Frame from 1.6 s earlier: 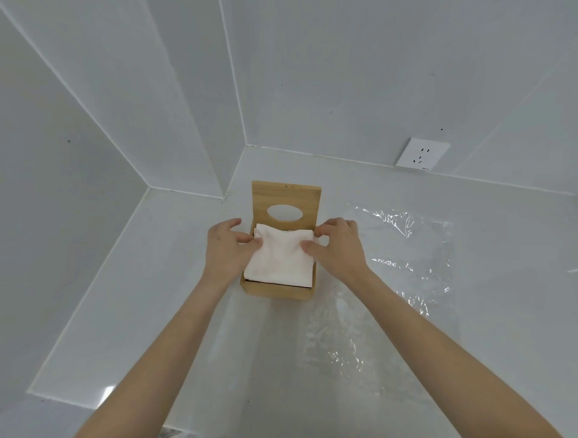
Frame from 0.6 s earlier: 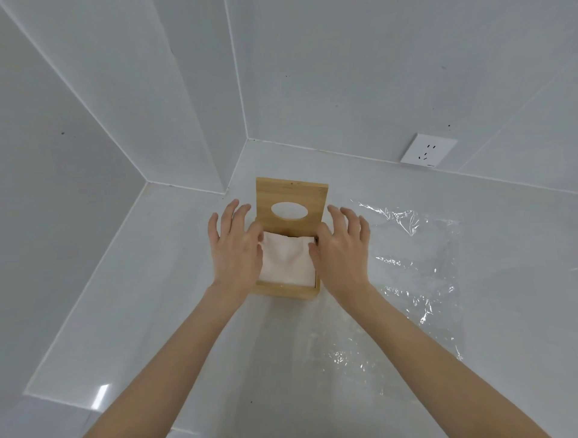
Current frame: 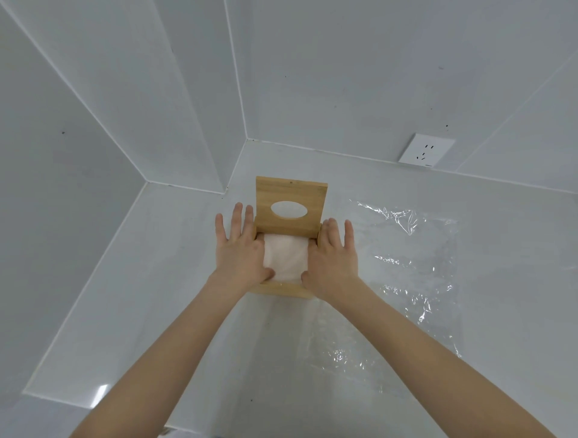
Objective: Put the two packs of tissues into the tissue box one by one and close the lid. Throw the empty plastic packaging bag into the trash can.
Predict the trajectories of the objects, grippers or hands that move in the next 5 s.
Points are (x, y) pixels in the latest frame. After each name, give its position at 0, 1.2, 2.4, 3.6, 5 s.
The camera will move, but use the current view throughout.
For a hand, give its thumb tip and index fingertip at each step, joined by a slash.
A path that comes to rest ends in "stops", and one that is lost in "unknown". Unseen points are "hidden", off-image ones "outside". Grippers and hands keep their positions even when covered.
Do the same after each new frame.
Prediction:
wooden tissue box lid with oval hole: (290, 206) (290, 206) (290, 212) (285, 253) (283, 252)
left hand: (273, 267)/(260, 234) (251, 262)/(260, 236) (272, 195)/(277, 186) (265, 290)/(267, 277) (345, 289)/(335, 252)
right hand: (306, 262)/(315, 235) (311, 268)/(304, 256) (326, 195)/(316, 192) (319, 288)/(310, 280) (440, 302)/(447, 296)

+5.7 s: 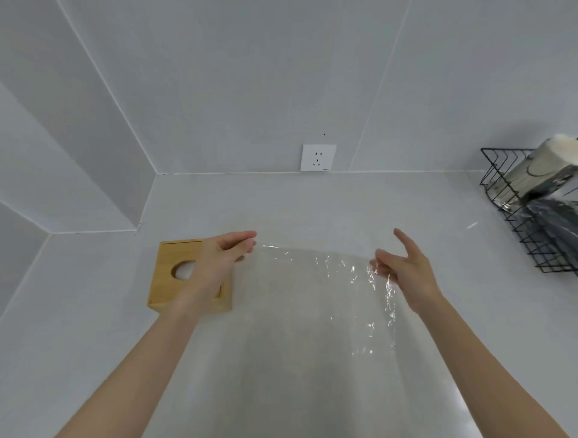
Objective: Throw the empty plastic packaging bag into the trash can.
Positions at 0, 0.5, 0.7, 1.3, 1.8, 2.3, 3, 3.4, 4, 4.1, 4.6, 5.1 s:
clear plastic packaging bag: (312, 307) (302, 286) (305, 278) (312, 247) (297, 279) (290, 258) (294, 306) (292, 315) (184, 403) outside outside outside
left hand: (253, 240)/(257, 231) (234, 246)/(236, 243) (241, 251)/(243, 251) (184, 214)/(248, 233) (257, 266)/(269, 260) (248, 274)/(261, 248) (261, 294)/(248, 250) (255, 327)/(254, 300) (124, 424)/(119, 428) outside outside outside
right hand: (378, 252)/(390, 233) (369, 255)/(372, 251) (377, 259)/(375, 255) (365, 231)/(361, 231) (336, 260)/(323, 257) (337, 263)/(327, 249) (324, 291)/(323, 250) (324, 292)/(322, 283) (232, 411)/(228, 374) outside/(197, 404) outside outside

